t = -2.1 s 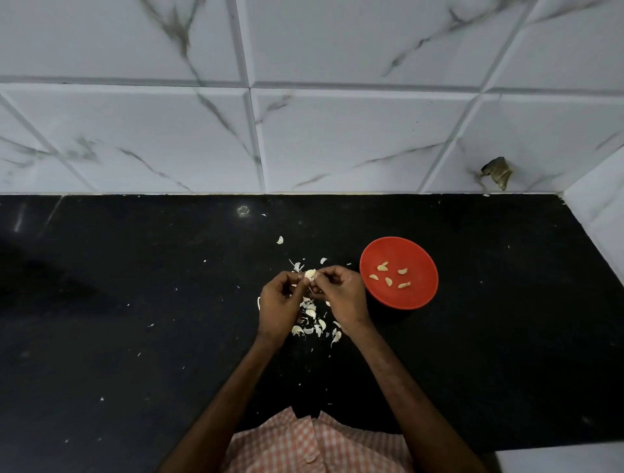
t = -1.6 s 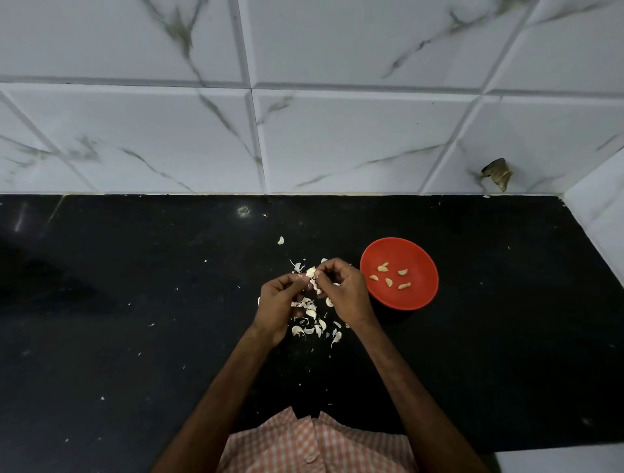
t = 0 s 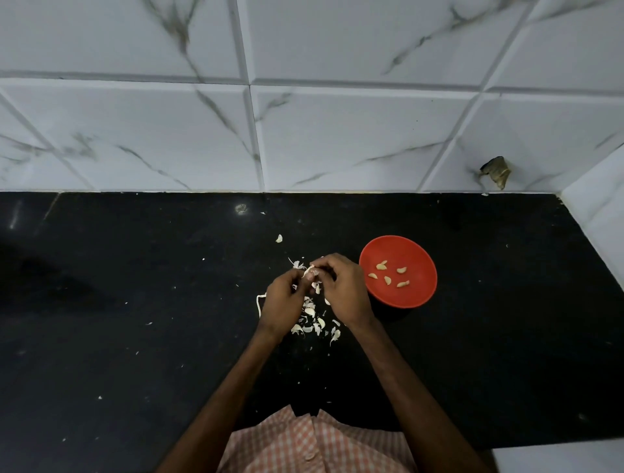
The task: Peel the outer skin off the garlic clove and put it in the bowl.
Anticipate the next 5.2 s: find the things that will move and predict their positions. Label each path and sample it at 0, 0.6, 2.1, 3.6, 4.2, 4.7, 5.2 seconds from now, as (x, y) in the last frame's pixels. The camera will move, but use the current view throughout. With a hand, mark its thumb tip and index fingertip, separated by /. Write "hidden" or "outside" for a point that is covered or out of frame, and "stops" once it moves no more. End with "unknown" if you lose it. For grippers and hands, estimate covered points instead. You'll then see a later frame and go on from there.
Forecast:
small garlic clove: (309, 270) (308, 271) (316, 264) (299, 263) (312, 267) (384, 264) (368, 275)
left hand: (309, 272)/(316, 284) (299, 269)/(309, 289) (304, 271)/(309, 271) (297, 272)/(297, 264) (301, 269)/(309, 267) (340, 257)/(345, 264) (314, 324)/(311, 306)
right hand: (317, 270)/(314, 266) (312, 270)/(311, 268) (316, 267)/(314, 260) (314, 280)/(314, 267) (320, 269)/(316, 265) (386, 270)/(386, 261) (345, 292)/(332, 277)

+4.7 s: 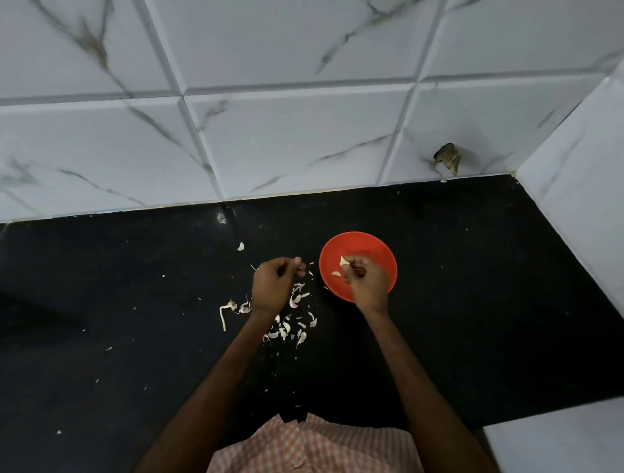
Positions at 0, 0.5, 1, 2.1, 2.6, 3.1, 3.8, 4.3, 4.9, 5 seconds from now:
small garlic clove: (344, 261) (331, 273) stops
left hand: (296, 260)/(301, 266) (280, 329)/(276, 312) (275, 317)/(270, 311) (255, 301)/(253, 300) (260, 303)/(254, 290) (258, 301)/(258, 317) (261, 301)/(262, 313) (250, 299)/(257, 295) (259, 292)/(261, 289) (260, 293)/(262, 290)
right hand: (345, 267)/(345, 258) (306, 293)/(293, 280) (299, 310)/(284, 292) (264, 303)/(264, 307) (272, 299)/(270, 304) (266, 303)/(264, 307) (275, 294)/(271, 283) (271, 298)/(269, 291) (264, 296)/(268, 294) (263, 295)/(268, 297)

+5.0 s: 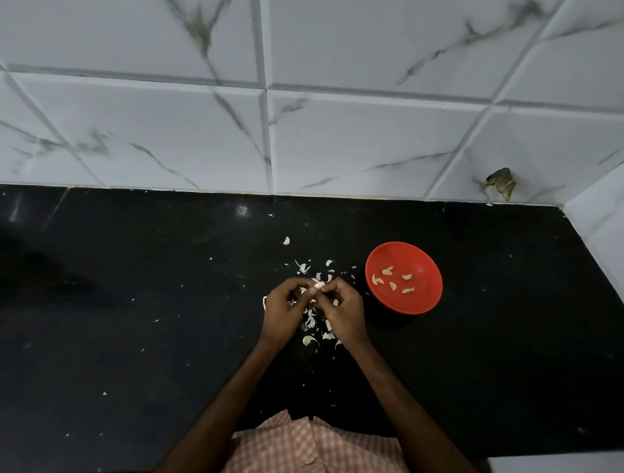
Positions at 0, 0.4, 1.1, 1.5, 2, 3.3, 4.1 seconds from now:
small garlic clove: (319, 285) (313, 289) (311, 293) (310, 287) stops
left hand: (312, 288)/(313, 286) (304, 290)/(307, 292) (306, 296)/(308, 297) (303, 289)/(308, 286) stops

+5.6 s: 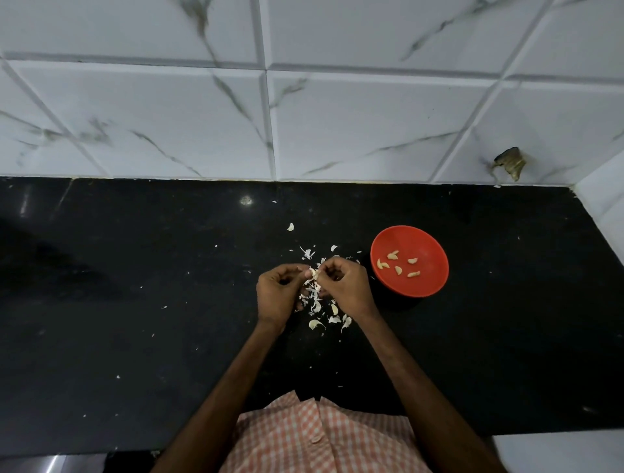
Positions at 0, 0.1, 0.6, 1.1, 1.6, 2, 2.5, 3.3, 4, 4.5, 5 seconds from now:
small garlic clove: (313, 272) (313, 269) (304, 266) (309, 270) (310, 267) (312, 268) (309, 262) (314, 266) (306, 263) (299, 260) (307, 264)
left hand: (309, 273)/(309, 270) (310, 272)/(311, 268) (299, 269)/(306, 268) (306, 271)/(307, 270) (308, 274)/(310, 269) (309, 274)/(312, 272) (305, 269)/(311, 270) (311, 268)/(317, 267) (304, 267)/(307, 262) (298, 262)/(304, 265) (303, 262)/(303, 266)
right hand: (317, 275)/(318, 275) (315, 274)/(318, 276) (328, 266)/(328, 270) (320, 266)/(317, 264) (314, 267)/(313, 266) (316, 267)/(316, 267) (313, 264)/(311, 264) (314, 268)/(318, 269) (321, 262)/(319, 264) (323, 268)/(318, 254) (313, 265)/(310, 266)

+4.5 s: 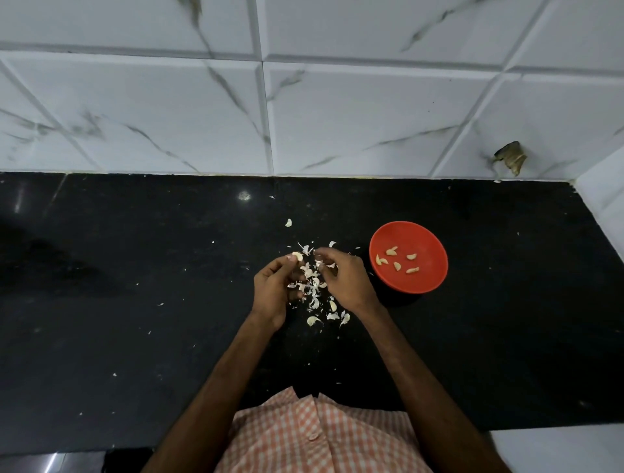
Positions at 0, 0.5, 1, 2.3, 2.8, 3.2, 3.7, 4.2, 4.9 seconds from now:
small garlic clove: (297, 257) (305, 260) (304, 258) (305, 256) (303, 255) (302, 257) (306, 260) (311, 262) (311, 266)
left hand: (296, 259)/(302, 262) (301, 259)/(301, 262) (303, 261)/(303, 261) (305, 258)/(306, 262) (304, 260)/(310, 254) (297, 261)/(302, 256) (303, 262)/(303, 262) (307, 265)/(306, 264) (308, 267)/(303, 269)
right hand: (322, 265)/(316, 250) (311, 262)/(308, 262) (308, 262)/(305, 263) (306, 263)/(312, 262) (310, 260)/(309, 262) (313, 269)/(321, 257) (308, 261)/(307, 261) (314, 258)/(312, 265) (311, 259)/(313, 266)

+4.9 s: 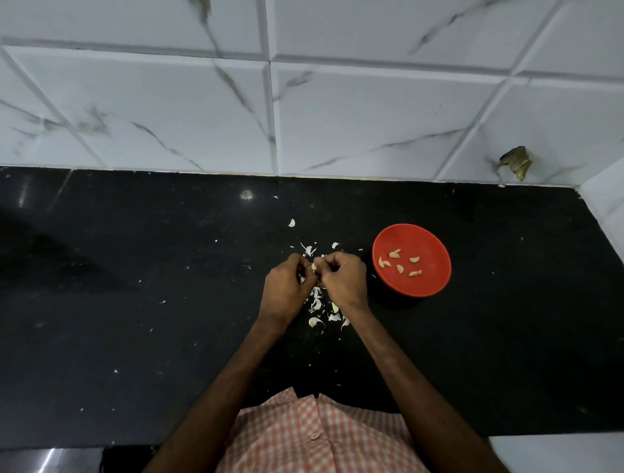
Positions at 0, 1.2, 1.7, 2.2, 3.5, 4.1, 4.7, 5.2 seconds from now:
left hand: (311, 268)/(306, 270) (308, 260)/(307, 261) (307, 270)/(303, 278) (311, 261)/(310, 257) (311, 258)/(309, 258) (311, 256)/(308, 255) (305, 256)/(305, 252) (300, 259)/(306, 252)
right hand: (315, 260)/(316, 267) (311, 269)/(317, 252) (316, 267)/(320, 249) (318, 262)/(323, 255) (318, 258)/(331, 251) (315, 256)/(333, 249) (311, 258)/(330, 249) (320, 254)/(313, 253)

